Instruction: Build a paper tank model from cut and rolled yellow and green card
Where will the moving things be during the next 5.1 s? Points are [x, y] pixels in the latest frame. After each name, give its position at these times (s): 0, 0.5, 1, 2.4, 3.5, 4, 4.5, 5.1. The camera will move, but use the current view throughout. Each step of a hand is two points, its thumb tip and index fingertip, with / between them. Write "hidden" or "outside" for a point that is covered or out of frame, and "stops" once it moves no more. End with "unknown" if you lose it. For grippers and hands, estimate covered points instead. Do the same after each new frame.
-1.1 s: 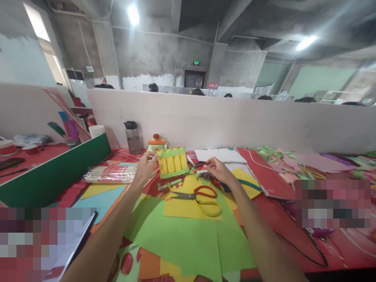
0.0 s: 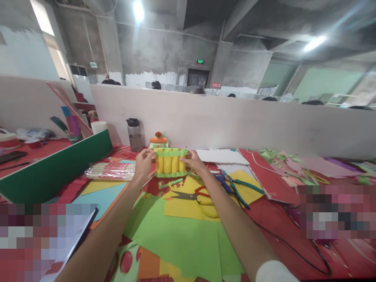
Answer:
yellow and green paper tube model: [171, 163] [175, 151] [180, 155] [180, 160] [180, 160] [183, 158] stops
left hand: [155, 150]/[154, 155] [155, 148]/[155, 152] [159, 150]/[157, 154] [163, 159]/[163, 161] [167, 161]/[168, 162] [167, 161]/[171, 152] [170, 165]/[177, 151] [169, 163]/[176, 153]
right hand: [179, 158]/[181, 152] [184, 157]/[189, 148] [189, 163]/[190, 153] [186, 166]/[183, 157] [185, 166]/[183, 156] [186, 166]/[188, 156] [188, 164]/[191, 154] [188, 164]/[191, 154]

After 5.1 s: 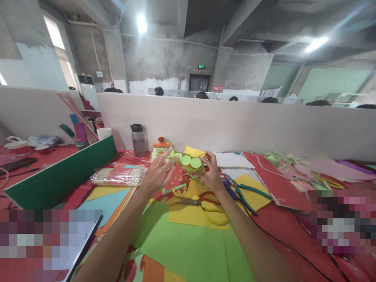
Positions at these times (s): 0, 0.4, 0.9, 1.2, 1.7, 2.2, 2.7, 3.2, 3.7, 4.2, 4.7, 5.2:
left hand: [173, 168]/[180, 157] [173, 167]/[175, 165] [174, 167]/[174, 168] [171, 166]/[174, 165] [174, 168]/[175, 167] [176, 172]/[182, 160] [175, 169]/[180, 161] [148, 189]/[143, 179] [142, 196]/[137, 188] [176, 172]/[175, 155] [176, 176]/[181, 160] [173, 177]/[180, 162]

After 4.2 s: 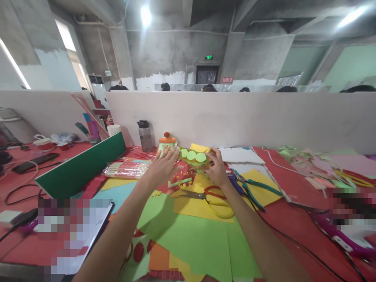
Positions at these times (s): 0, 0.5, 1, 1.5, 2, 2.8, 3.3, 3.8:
yellow and green paper tube model: [193, 156] [192, 157] [191, 157] [187, 161] [184, 162] [186, 161] [186, 160] hidden
left hand: [181, 166]/[180, 150] [181, 170]/[186, 154] [178, 171]/[185, 157] [166, 160]/[169, 157] [159, 180]/[164, 182] [156, 195]/[159, 193] [162, 184]/[164, 184] [168, 175]/[170, 178]
right hand: [197, 164]/[201, 154] [197, 164]/[199, 155] [195, 165]/[198, 156] [192, 168]/[195, 157] [190, 167]/[193, 158] [195, 163]/[196, 151] [195, 163]/[197, 152] unknown

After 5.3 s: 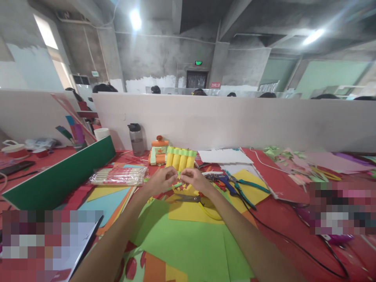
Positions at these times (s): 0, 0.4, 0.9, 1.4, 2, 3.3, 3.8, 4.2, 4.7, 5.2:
left hand: [178, 176]/[177, 178] [177, 175]/[176, 179] [177, 177]/[176, 179] [177, 177]/[176, 179] [175, 177]/[175, 179] [177, 179]/[176, 181] [178, 179]/[176, 181] [178, 179]/[176, 181] [175, 174]/[172, 177] [172, 175]/[169, 178]
right hand: [179, 176]/[180, 180] [180, 174]/[182, 177] [180, 175]/[182, 179] [180, 175]/[181, 179] [180, 175]/[181, 179] [179, 177]/[180, 182] [179, 178]/[180, 182] [179, 178]/[181, 183] [184, 169]/[182, 171] [222, 177]/[230, 179]

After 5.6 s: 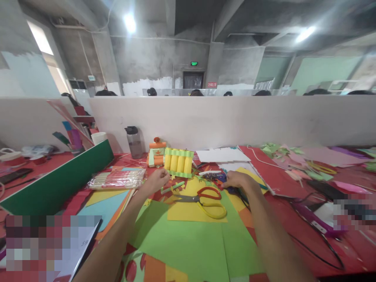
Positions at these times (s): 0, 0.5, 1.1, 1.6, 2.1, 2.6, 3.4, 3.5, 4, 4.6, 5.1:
blue hot glue gun: [221, 178] [221, 167] [222, 150] [224, 151] [222, 151] [218, 153] [203, 162] [197, 166] [192, 172] stops
right hand: [222, 187]/[230, 186] [225, 177]/[232, 178] [219, 160]/[222, 160] [217, 155]/[225, 165] [216, 156]/[219, 163] [214, 157]/[218, 162] [201, 165]/[203, 172] [196, 170]/[200, 175] [190, 177]/[198, 180] stops

